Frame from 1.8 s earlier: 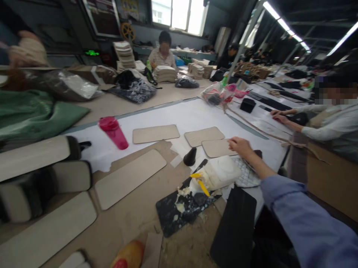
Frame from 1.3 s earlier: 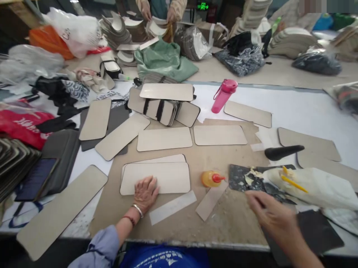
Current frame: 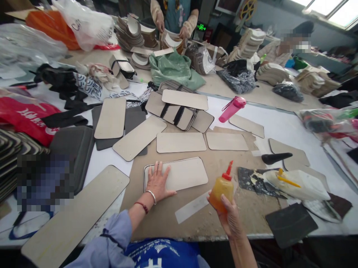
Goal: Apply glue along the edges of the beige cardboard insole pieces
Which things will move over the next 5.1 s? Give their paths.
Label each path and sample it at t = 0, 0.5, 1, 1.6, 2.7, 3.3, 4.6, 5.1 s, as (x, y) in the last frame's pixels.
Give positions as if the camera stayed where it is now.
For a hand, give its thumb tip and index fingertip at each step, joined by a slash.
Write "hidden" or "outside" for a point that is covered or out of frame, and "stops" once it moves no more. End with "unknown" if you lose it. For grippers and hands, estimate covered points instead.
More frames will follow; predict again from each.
yellow glue bottle with red nozzle: (222, 192) (177, 198) (178, 193) (161, 182) (158, 180) (158, 180) (158, 179) (170, 177)
left hand: (175, 193)/(169, 166) (171, 206)/(176, 194) (167, 198)/(172, 200) (153, 196)/(155, 189) stops
right hand: (221, 194)/(222, 187) (175, 208)/(185, 190) (176, 198)/(186, 187) (160, 186)/(166, 176) (160, 182)/(163, 178) (161, 182)/(163, 177) (162, 182)/(164, 177) (172, 179)/(174, 174)

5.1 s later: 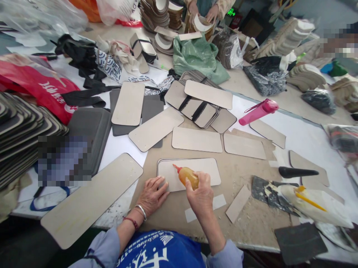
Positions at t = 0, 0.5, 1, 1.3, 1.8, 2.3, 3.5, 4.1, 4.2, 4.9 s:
yellow glue bottle with red nozzle: (188, 177) (194, 177) (223, 177) (223, 177) (190, 182) (206, 177) (204, 187) (228, 184) (220, 185) (193, 188)
right hand: (189, 180)/(192, 175) (196, 180)/(198, 175) (224, 179)/(228, 177) (223, 178)/(228, 176) (193, 184)/(196, 181) (208, 179)/(212, 177) (206, 190)/(209, 186) (228, 186)/(233, 185) (221, 187)/(225, 185) (195, 191)/(197, 186)

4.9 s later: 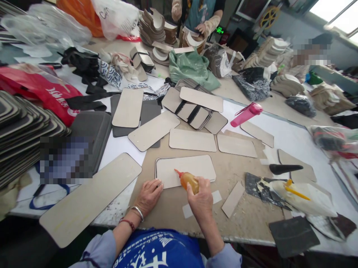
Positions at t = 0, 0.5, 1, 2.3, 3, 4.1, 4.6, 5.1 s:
yellow glue bottle with red nozzle: (189, 182) (225, 179) (191, 182) (218, 195) (223, 181) (210, 184) (218, 192) (203, 194)
right hand: (191, 184)/(193, 180) (226, 180)/(230, 177) (193, 184)/(196, 181) (216, 196)/(221, 193) (223, 181)/(229, 181) (208, 184)/(213, 182) (219, 193)/(222, 190) (206, 195)/(208, 191)

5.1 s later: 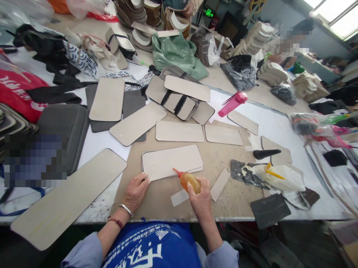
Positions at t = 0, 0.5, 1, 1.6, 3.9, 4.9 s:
yellow glue bottle with red nozzle: (190, 182) (209, 171) (189, 178) (168, 176) (215, 158) (223, 153)
left hand: (148, 183)/(151, 180) (147, 180)/(150, 175) (141, 172)/(141, 169) (141, 172)/(143, 170) (145, 161)/(145, 158) (146, 161)/(142, 156)
right hand: (192, 184)/(194, 179) (209, 172)/(213, 169) (189, 177)/(194, 174) (169, 178)/(171, 172) (224, 159)/(218, 155) (210, 157)/(207, 158)

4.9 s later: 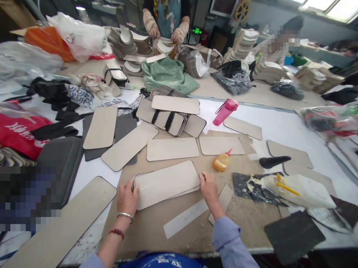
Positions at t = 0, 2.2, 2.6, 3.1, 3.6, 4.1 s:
beige rounded cardboard piece: (167, 184) (199, 216) (237, 224) (240, 223) stops
right hand: (204, 175)/(203, 176) (251, 231)/(243, 224) (278, 230)/(275, 224) (219, 175)/(229, 171) (195, 185)/(195, 180) (201, 190)/(201, 189)

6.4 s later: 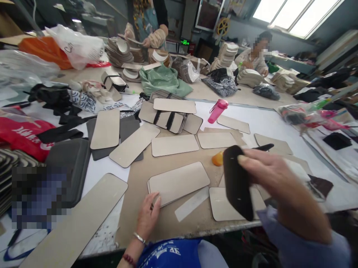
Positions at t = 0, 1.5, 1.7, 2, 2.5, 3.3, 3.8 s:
yellow glue bottle with red nozzle: (218, 159) (218, 159) (220, 157) (221, 157) (187, 197) (186, 185) (177, 181)
left hand: (158, 199)/(158, 194) (150, 199)/(144, 195) (154, 208)/(149, 204) (163, 206)/(158, 202) (187, 195)/(186, 185) (155, 199)/(155, 190) (153, 196)/(154, 191)

